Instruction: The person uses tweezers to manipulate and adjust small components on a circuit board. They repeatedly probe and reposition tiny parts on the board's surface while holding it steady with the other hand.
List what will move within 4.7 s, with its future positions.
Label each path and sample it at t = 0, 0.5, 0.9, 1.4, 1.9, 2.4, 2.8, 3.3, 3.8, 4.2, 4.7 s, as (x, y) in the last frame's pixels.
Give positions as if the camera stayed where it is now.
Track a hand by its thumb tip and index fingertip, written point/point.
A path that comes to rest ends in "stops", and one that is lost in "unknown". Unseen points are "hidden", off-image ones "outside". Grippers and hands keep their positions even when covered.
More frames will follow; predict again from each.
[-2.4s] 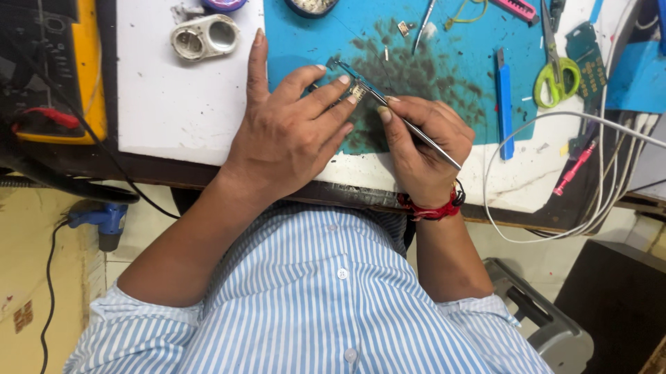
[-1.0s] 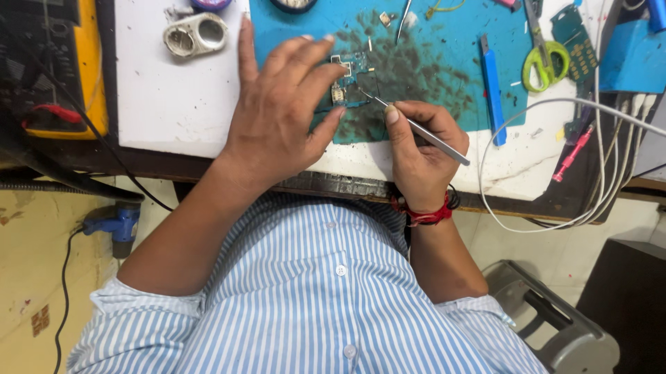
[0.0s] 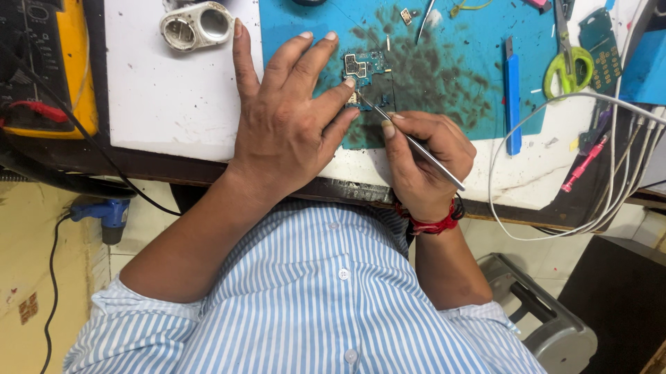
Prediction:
metal tweezers: (414, 144) (394, 156) (389, 161) (389, 160) (390, 160) (417, 153) (433, 141) (412, 149) (415, 155) (414, 143) (412, 145)
left hand: (351, 113)/(342, 92) (353, 113)/(342, 91) (345, 114)/(341, 90) (345, 112)/(342, 89) (345, 113)/(341, 91) (350, 121)/(348, 92) (343, 103)/(346, 97) (354, 116)/(333, 116) (364, 128)/(335, 120) (357, 116)/(340, 108) (352, 113)/(338, 113)
right hand: (389, 122)/(396, 120) (379, 137)/(383, 133) (372, 141)/(377, 130) (375, 144)/(381, 136) (379, 147)/(384, 140) (396, 135)/(403, 132) (416, 134)/(429, 120) (388, 143)/(398, 132) (394, 139)/(401, 134) (394, 125)/(401, 121) (388, 124)/(398, 120)

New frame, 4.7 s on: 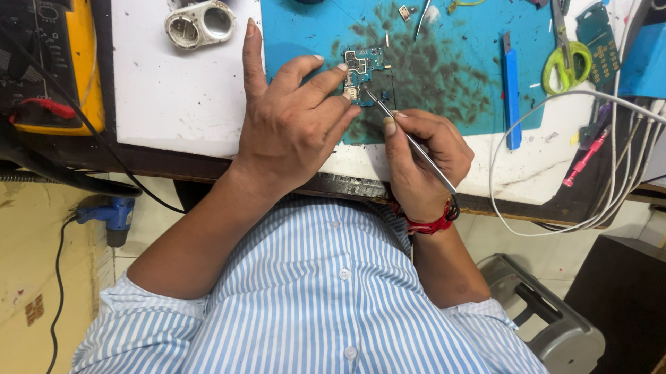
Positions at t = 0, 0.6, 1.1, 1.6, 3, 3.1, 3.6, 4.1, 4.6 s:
metal tweezers: (412, 141) (407, 142) (407, 139) (401, 138) (433, 145) (430, 142) (417, 145) (416, 149) (409, 155)
left hand: (351, 110)/(338, 110) (352, 109)/(340, 111) (352, 106)/(339, 109) (353, 108)/(338, 107) (354, 114)/(348, 108) (356, 115)/(348, 107) (353, 110)/(346, 102) (357, 115)/(347, 105) (366, 126)/(348, 97)
right hand: (388, 121)/(397, 117) (386, 123)/(396, 119) (384, 121)/(391, 116) (381, 122)/(389, 117) (414, 130)/(423, 124) (412, 131)/(426, 119) (392, 139)/(406, 128) (394, 137)/(404, 131) (391, 133)/(401, 136)

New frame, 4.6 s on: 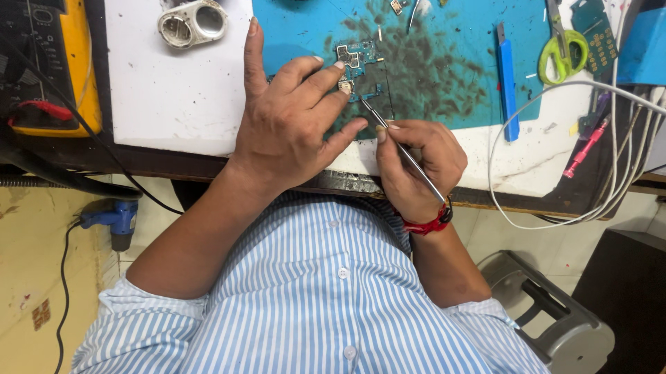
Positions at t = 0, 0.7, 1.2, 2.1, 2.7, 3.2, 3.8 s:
metal tweezers: (403, 152) (395, 157) (390, 156) (392, 153) (382, 156) (378, 157) (382, 161)
left hand: (360, 124)/(340, 95) (352, 121)/(336, 99) (332, 117)/(340, 82) (328, 103)/(340, 81) stops
right hand: (385, 130)/(394, 132) (380, 133)/(390, 136) (372, 137)/(383, 138) (373, 136)/(384, 136) (365, 142)/(375, 141) stops

